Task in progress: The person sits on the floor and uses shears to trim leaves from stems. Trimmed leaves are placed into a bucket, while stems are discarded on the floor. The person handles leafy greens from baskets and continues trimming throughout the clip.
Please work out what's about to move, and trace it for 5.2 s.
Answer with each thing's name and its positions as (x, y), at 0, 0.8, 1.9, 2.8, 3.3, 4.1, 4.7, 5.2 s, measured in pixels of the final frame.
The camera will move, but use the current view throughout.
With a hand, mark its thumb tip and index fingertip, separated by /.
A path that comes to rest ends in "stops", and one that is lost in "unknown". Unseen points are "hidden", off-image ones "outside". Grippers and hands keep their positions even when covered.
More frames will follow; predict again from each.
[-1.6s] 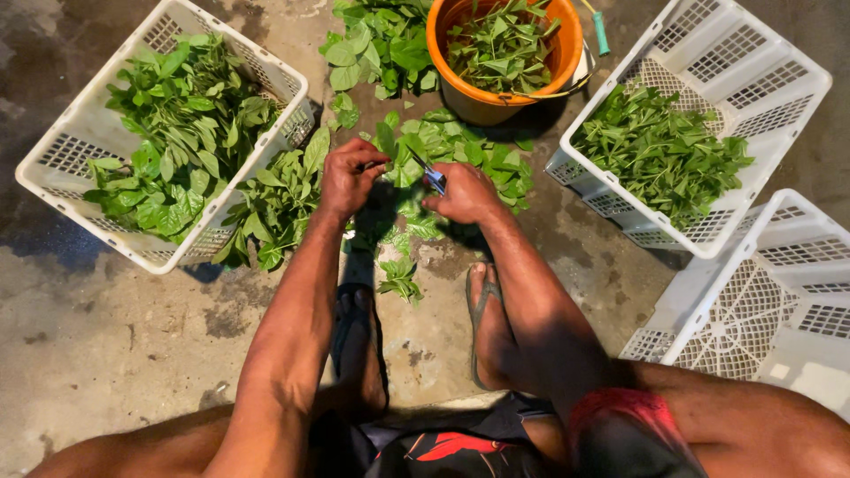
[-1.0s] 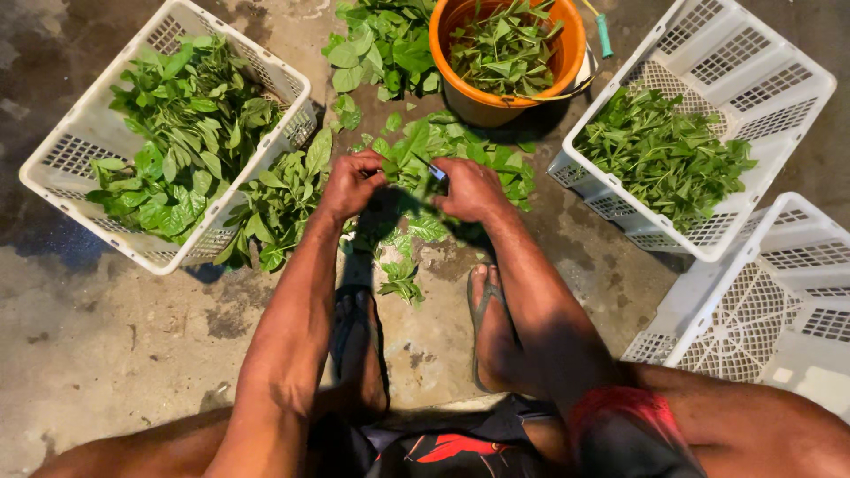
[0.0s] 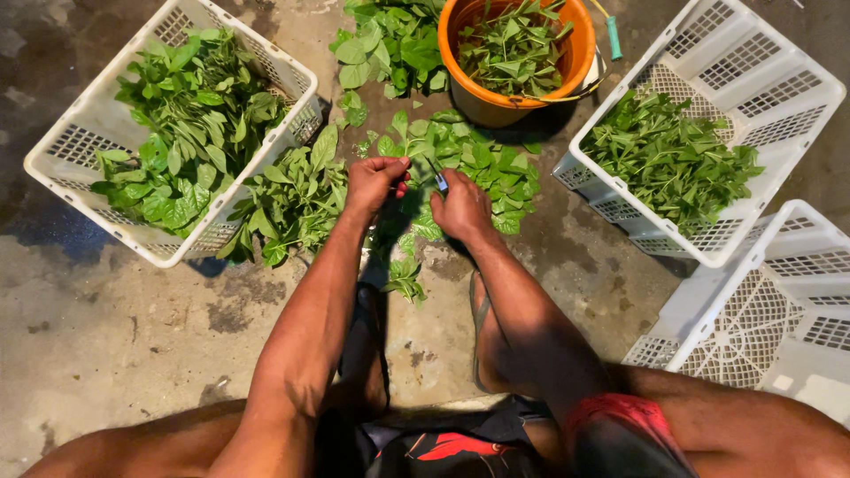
blue-handled shears: (440, 181) (451, 170) (476, 133) (449, 148) (457, 153) (451, 157) (458, 157) (481, 138)
leafy green sprig: (420, 161) (429, 194) hidden hidden hidden hidden hidden hidden
leafy green sprig: hidden hidden hidden (415, 145) (416, 145) (420, 149) (424, 140) (436, 134)
left hand: (406, 159)/(407, 167) (419, 193)/(418, 195) (311, 142)/(310, 147) (390, 150)/(390, 148) (394, 146)/(393, 152) (406, 153)/(406, 159) (403, 142)/(407, 146) (417, 148)/(420, 154)
right hand: (433, 193)/(442, 175) (433, 182)/(439, 178) (451, 138)/(458, 138) (439, 172)/(451, 147) (445, 177)/(453, 163) (426, 170)/(427, 169) (436, 166)/(433, 158) (452, 136)/(457, 128)

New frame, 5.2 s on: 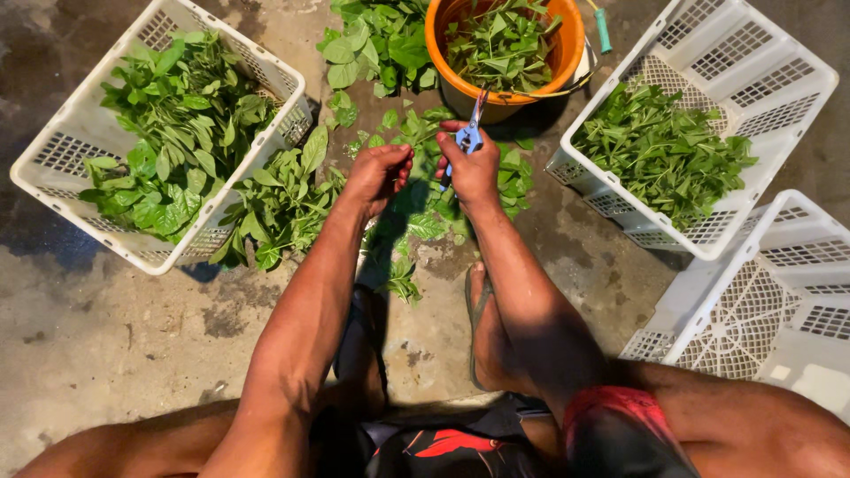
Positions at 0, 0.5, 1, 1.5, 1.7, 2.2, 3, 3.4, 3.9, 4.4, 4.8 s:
blue-handled shears: (469, 137) (473, 135) (467, 150) (434, 157) (428, 167) (426, 169) (432, 168) (449, 147) (455, 145) (426, 177) (428, 174)
leafy green sprig: (424, 134) (425, 147) (426, 152) (409, 144) (404, 144) (400, 149) (396, 151) (404, 170) (421, 169) (399, 157) (403, 158)
left hand: (405, 149)/(409, 154) (411, 154)/(410, 159) (416, 157)/(412, 147) (400, 147)/(397, 132) (394, 145)/(392, 131) (397, 151)/(396, 136) (385, 145)/(388, 130) (407, 164)/(415, 152) (414, 162)/(422, 152) (393, 150)/(400, 138) (399, 153)/(405, 143)
right hand: (439, 136)/(445, 127) (444, 135)/(448, 129) (441, 149)/(441, 150) (418, 152)/(422, 166) (416, 161)/(420, 185) (414, 164)/(417, 190) (421, 164)/(421, 181) (425, 153)/(424, 150) (431, 145)/(433, 151) (416, 176)/(420, 198) (419, 171)/(422, 194)

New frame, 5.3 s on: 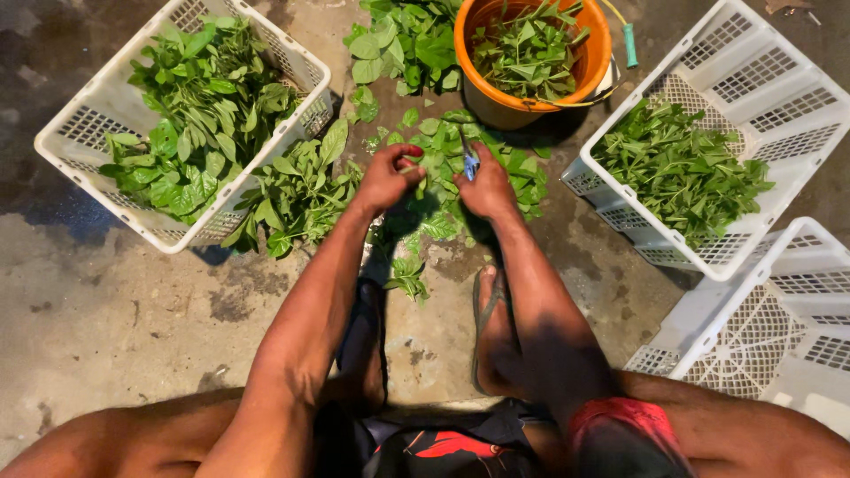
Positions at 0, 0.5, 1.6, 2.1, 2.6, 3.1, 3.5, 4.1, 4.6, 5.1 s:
blue-handled shears: (469, 162) (450, 162) (453, 156) (432, 167) (452, 154) (465, 155) (463, 155) (475, 110) (478, 142) (453, 165)
leafy green sprig: hidden hidden (335, 151) (380, 125) (422, 144) (424, 144) (428, 154) hidden hidden hidden
left hand: (424, 171)/(422, 154) (423, 182)/(421, 160) (311, 138)/(307, 144) (358, 127)/(360, 129) (402, 146)/(405, 145) (401, 144)/(402, 145) (404, 146)/(403, 150) (355, 138)/(362, 142) (355, 165)/(348, 157) (356, 161)/(349, 148)
right hand: (452, 169)/(469, 150) (435, 177)/(441, 176) (431, 161)/(431, 159) (421, 186)/(423, 165) (440, 171)/(450, 146) (454, 180)/(460, 149) (455, 172)/(459, 158) (451, 117)/(453, 120) (454, 137)/(459, 134) (430, 169)/(432, 164)

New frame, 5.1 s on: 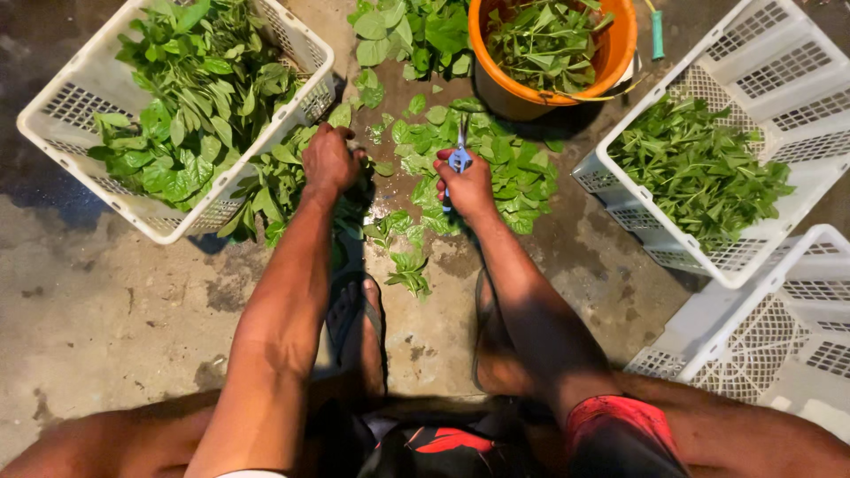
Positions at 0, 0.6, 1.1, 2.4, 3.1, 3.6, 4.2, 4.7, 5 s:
blue-handled shears: (460, 159) (464, 148) (436, 158) (445, 155) (446, 158) (446, 159) (443, 163) (454, 150) (467, 148)
small green sprig: (364, 158) (398, 129) (380, 137) (413, 114) (412, 126) (414, 127) (412, 129) (412, 133) (408, 147)
left hand: (359, 150)/(352, 137) (368, 116)/(367, 111) (383, 107)/(394, 96) (418, 123)/(419, 94) (414, 129)/(424, 116) (416, 138)/(423, 125) (418, 140)/(421, 126) (421, 141)/(424, 120) (413, 125)/(411, 118)
right hand: (435, 162)/(438, 157) (441, 159)/(439, 152) (423, 159)/(424, 180) (433, 155)/(434, 177) (433, 158)/(436, 183) (431, 160)/(437, 183) (429, 166)/(436, 187) (438, 156)/(446, 175) (436, 163)/(445, 136)

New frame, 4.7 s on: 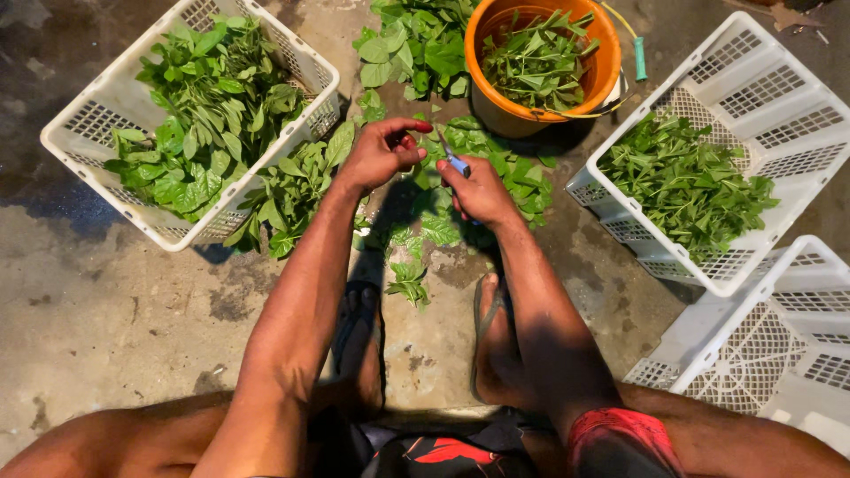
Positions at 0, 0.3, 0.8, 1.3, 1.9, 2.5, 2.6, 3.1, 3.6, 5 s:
blue-handled shears: (456, 162) (467, 160) (481, 152) (447, 174) (459, 172) (468, 174) (463, 175) (540, 107) (461, 178) (418, 197)
small green sprig: (416, 146) (411, 159) (426, 148) (418, 144) (413, 140) (425, 174) (429, 178) hidden hidden hidden
small green sprig: hidden hidden hidden hidden hidden hidden hidden hidden (403, 238) (394, 166)
left hand: (424, 153)/(427, 134) (416, 138)/(414, 132) (407, 137)/(416, 139) (395, 133)/(404, 134) (398, 139)/(404, 150) (414, 167)/(408, 181) (420, 174)/(414, 188) (390, 241)/(390, 243) (400, 247)/(374, 247) (392, 170)/(379, 163)
right hand: (440, 167)/(448, 185) (439, 173)/(447, 149) (460, 159)/(465, 150) (434, 192)/(445, 180) (455, 193)/(462, 167) (448, 184)/(451, 169) (442, 186)/(445, 180) (511, 110)/(513, 109) (440, 184)/(442, 183) (404, 217)/(419, 207)

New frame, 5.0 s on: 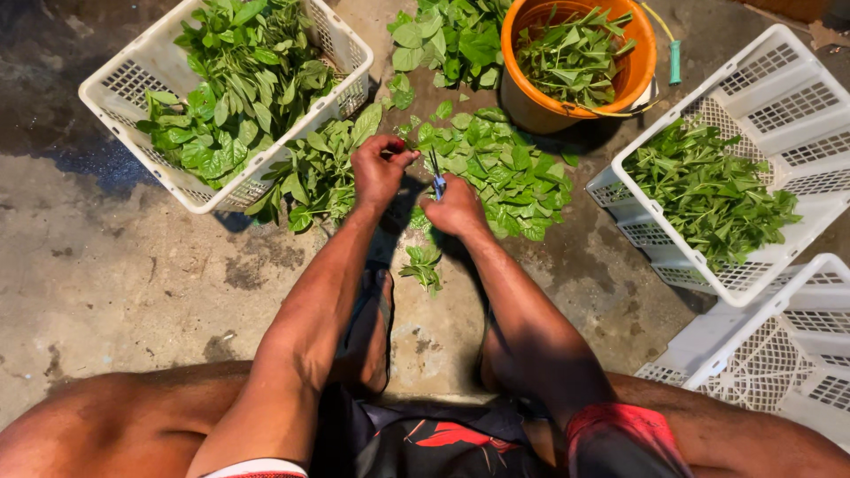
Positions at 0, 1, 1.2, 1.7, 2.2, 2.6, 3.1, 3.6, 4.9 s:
blue-handled shears: (438, 183) (474, 179) (468, 184) (593, 93) (516, 134) (502, 143) (489, 148) (461, 163) (477, 166)
small green sprig: (417, 150) (448, 196) (450, 205) hidden hidden hidden hidden hidden hidden
large-leafed green stem: hidden hidden hidden hidden hidden hidden (352, 170) (396, 115) (434, 169)
left hand: (415, 154)/(403, 146) (435, 201)/(437, 195) (446, 212)/(446, 211) (302, 190)/(292, 192) (303, 209)/(293, 203) (304, 217)/(297, 213) (308, 150)/(297, 150) (361, 140)/(368, 140) (396, 185)/(399, 189)
right hand: (423, 202)/(438, 193) (459, 192)/(460, 183) (454, 200)/(458, 196) (587, 64)/(581, 78) (495, 128)/(493, 127) (480, 141)/(478, 141) (468, 151)/(466, 151) (446, 182)/(451, 164) (485, 191)/(475, 160)

